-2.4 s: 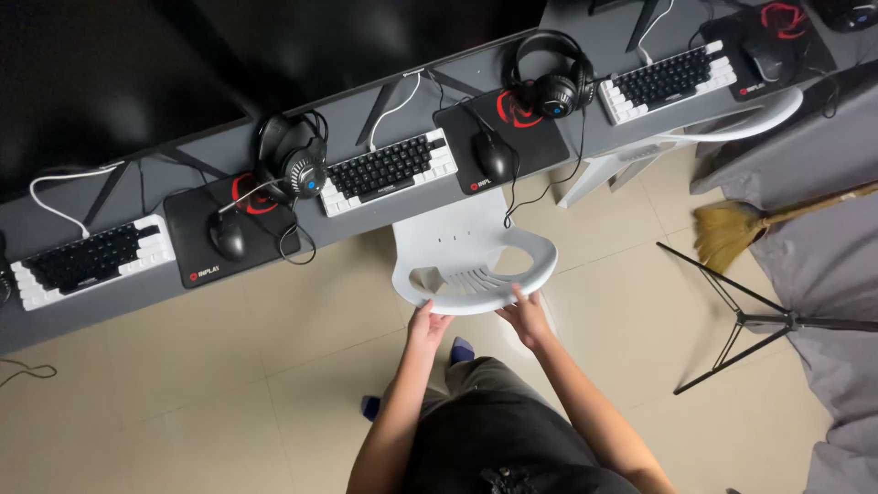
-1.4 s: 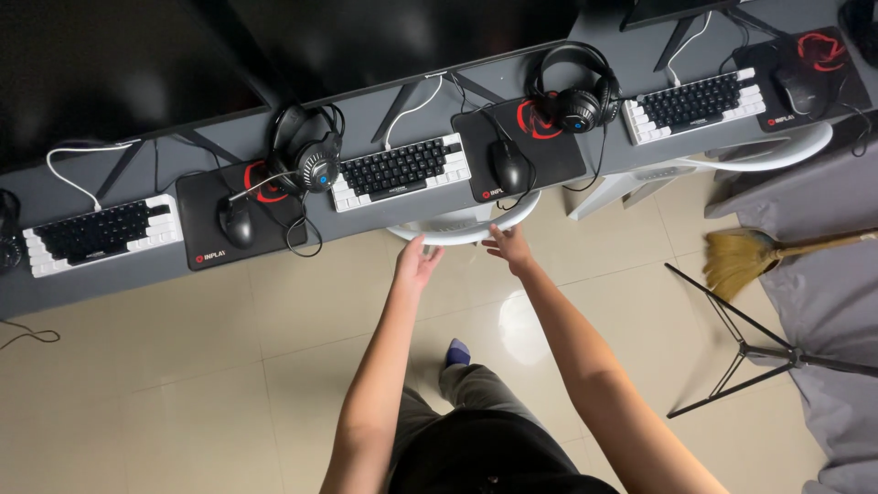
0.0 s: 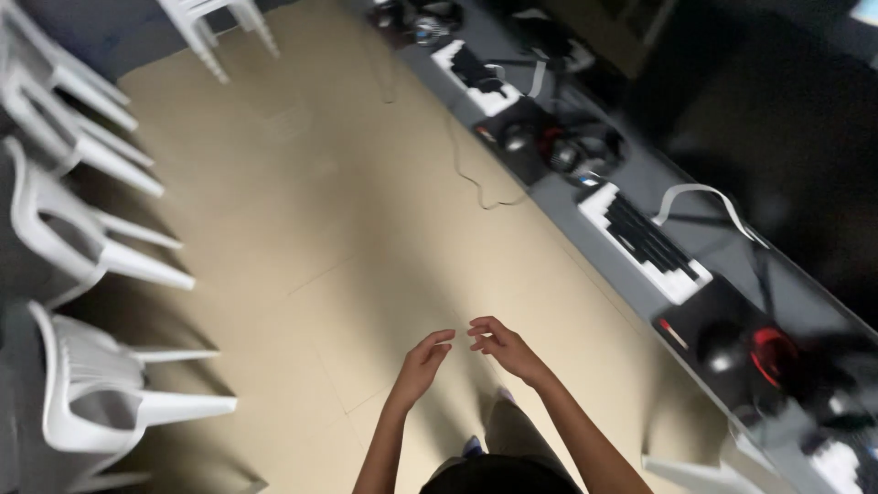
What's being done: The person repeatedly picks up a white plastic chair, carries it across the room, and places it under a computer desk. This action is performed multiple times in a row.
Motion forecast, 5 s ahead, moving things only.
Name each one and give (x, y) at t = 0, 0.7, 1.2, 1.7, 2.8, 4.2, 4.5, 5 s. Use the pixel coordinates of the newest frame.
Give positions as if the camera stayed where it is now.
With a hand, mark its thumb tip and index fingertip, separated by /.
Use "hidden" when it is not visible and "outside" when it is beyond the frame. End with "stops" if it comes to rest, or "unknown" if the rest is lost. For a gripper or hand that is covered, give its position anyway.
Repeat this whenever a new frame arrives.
white plastic chair: (213, 14) (213, 14) (213, 14) (213, 14) (213, 14) (244, 86) stops
left hand: (445, 347)/(452, 333) (397, 379)/(396, 367) (384, 383)/(383, 372) (346, 338)/(348, 325) (240, 163)/(247, 162) (244, 161)/(232, 175) (249, 166)/(240, 188) (248, 166)/(230, 184)
right hand: (479, 337)/(472, 324) (438, 343)/(427, 331) (406, 343)/(397, 330) (413, 311)/(405, 299) (288, 153)/(287, 147) (307, 104)/(325, 112) stops

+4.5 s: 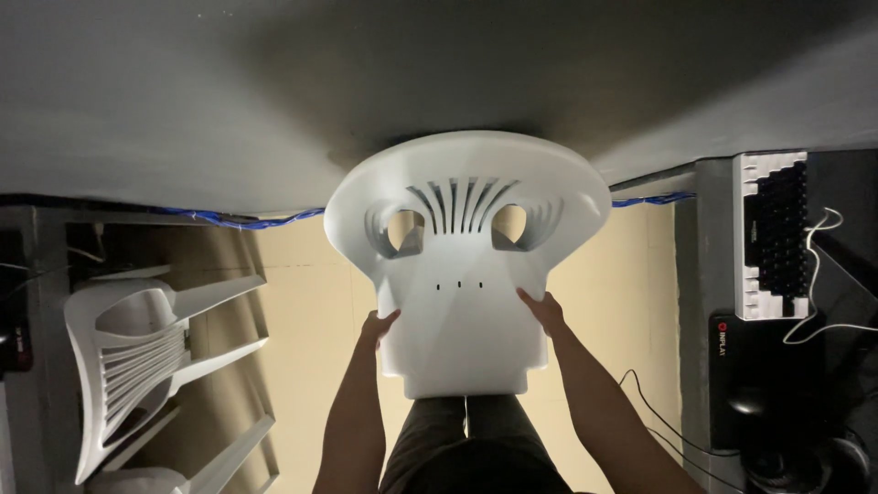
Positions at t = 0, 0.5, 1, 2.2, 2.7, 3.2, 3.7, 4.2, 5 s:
white plastic chair: (461, 268) (455, 266) (448, 284) (425, 405) outside outside outside outside outside
left hand: (402, 309)/(377, 310) (401, 314)/(370, 313) (403, 213)/(391, 195) (358, 319)/(376, 298) (380, 403)/(407, 392) (520, 470)/(535, 476) outside outside outside
right hand: (517, 290)/(531, 293) (519, 286)/(528, 288) (528, 304)/(537, 309) (515, 313)/(507, 294) (541, 428)/(519, 407) outside outside outside outside

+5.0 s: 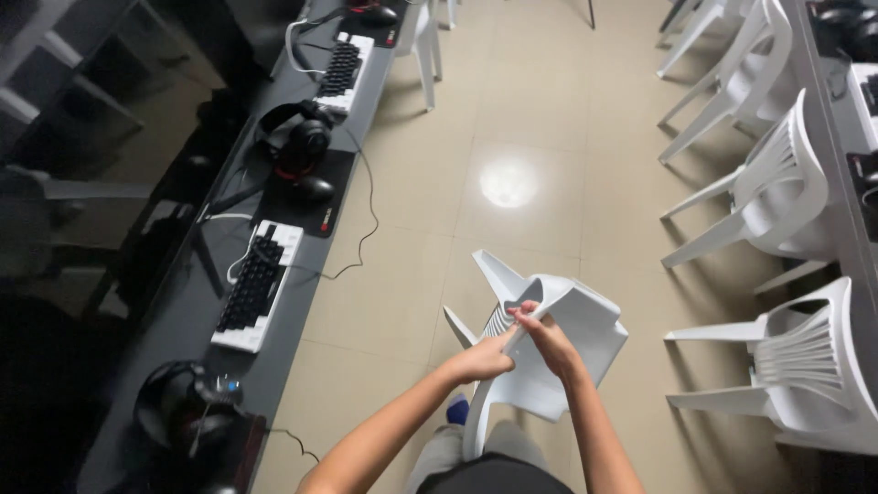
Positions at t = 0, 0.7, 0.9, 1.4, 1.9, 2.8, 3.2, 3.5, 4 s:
white plastic chair: (538, 343) (495, 297) (472, 277) (394, 283) (361, 287) (312, 292) (315, 293) (330, 276) (330, 276)
left hand: (507, 365)/(527, 314) (465, 313)/(469, 293) (443, 306)/(443, 296) (383, 331)/(386, 327) (372, 349)/(360, 344) (309, 324)/(301, 323) (311, 322)/(307, 322) (341, 328)/(337, 323) (407, 372)/(394, 373)
right hand: (521, 314)/(520, 307) (458, 268)/(456, 263) (421, 265)/(421, 266) (419, 368)/(391, 323) (409, 333)/(368, 332) (342, 281)/(325, 285) (342, 278)/(324, 282) (356, 307)/(328, 305) (400, 364)/(368, 378)

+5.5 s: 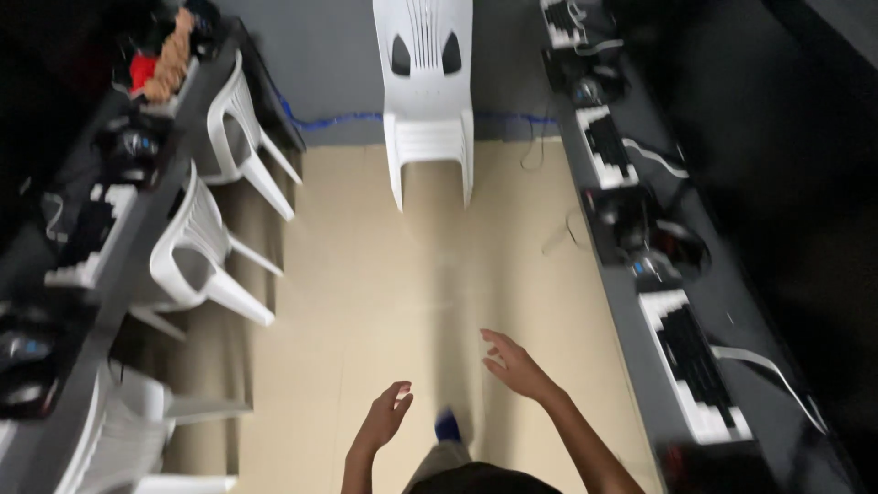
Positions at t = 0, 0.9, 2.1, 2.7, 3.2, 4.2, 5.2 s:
white plastic chair: (427, 89) (427, 89) (431, 132) (428, 136) (429, 142) (425, 111) (413, 82)
left hand: (410, 393)/(409, 382) (388, 204)/(390, 205) (391, 180)/(375, 183) (392, 175)/(377, 194) (393, 183)/(377, 197) (392, 52)/(391, 59) (366, 53)/(373, 54)
right hand: (485, 360)/(482, 330) (452, 193)/(452, 179) (471, 159)/(488, 165) (467, 157)/(475, 169) (467, 166)/(479, 177) (483, 142)/(486, 160) (452, 50)/(446, 50)

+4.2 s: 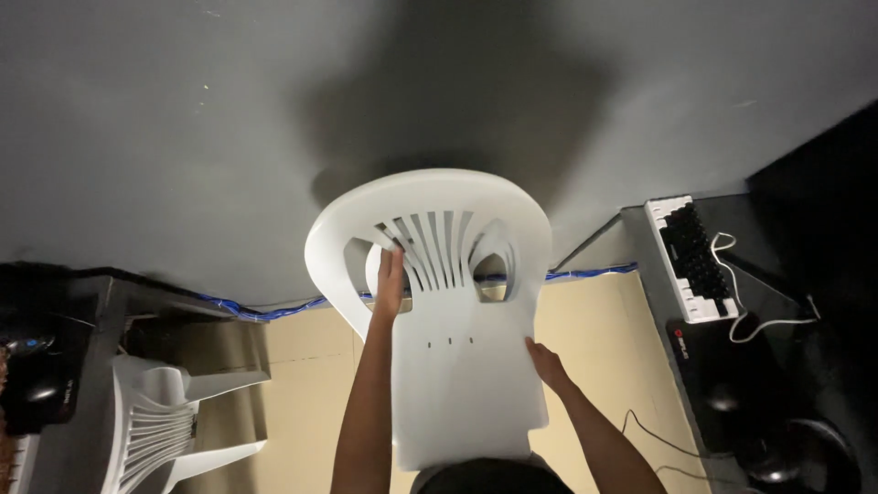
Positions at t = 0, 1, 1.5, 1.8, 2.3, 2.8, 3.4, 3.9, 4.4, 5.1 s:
white plastic chair: (447, 322) (436, 397) outside outside outside outside outside outside outside outside
left hand: (396, 251)/(393, 242) (357, 321)/(368, 298) (352, 453)/(381, 437) outside outside outside outside outside outside outside
right hand: (526, 336)/(528, 349) (502, 305)/(488, 291) (514, 486)/(495, 476) outside outside outside outside outside outside outside

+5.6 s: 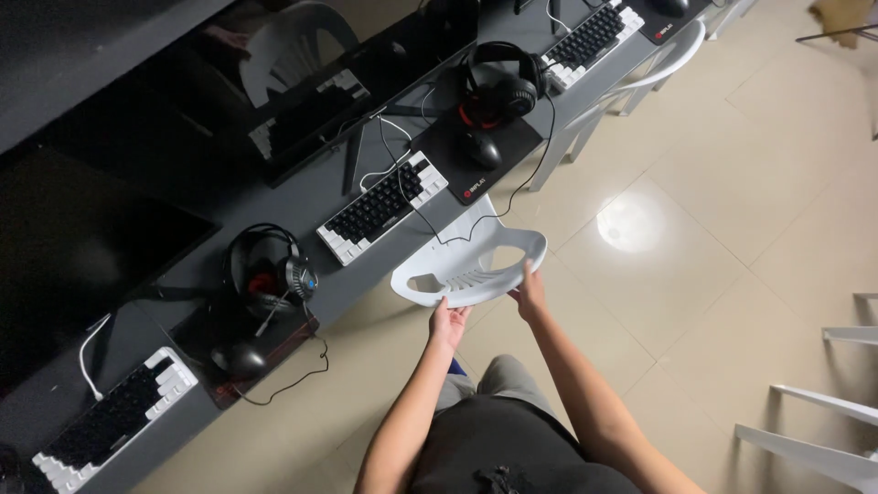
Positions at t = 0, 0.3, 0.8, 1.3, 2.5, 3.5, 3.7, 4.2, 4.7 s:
white plastic chair: (464, 261) (468, 252) (449, 242) (421, 230) (545, 239) hidden hidden hidden hidden
left hand: (443, 296)/(455, 288) (455, 287)/(465, 281) (423, 273)/(430, 270) (388, 260)/(396, 259) (398, 406)/(387, 396) outside outside outside outside
right hand: (525, 261)/(520, 259) (518, 251)/(525, 239) (487, 230)/(491, 219) (451, 214)/(453, 206) (400, 370)/(395, 377) outside outside outside outside

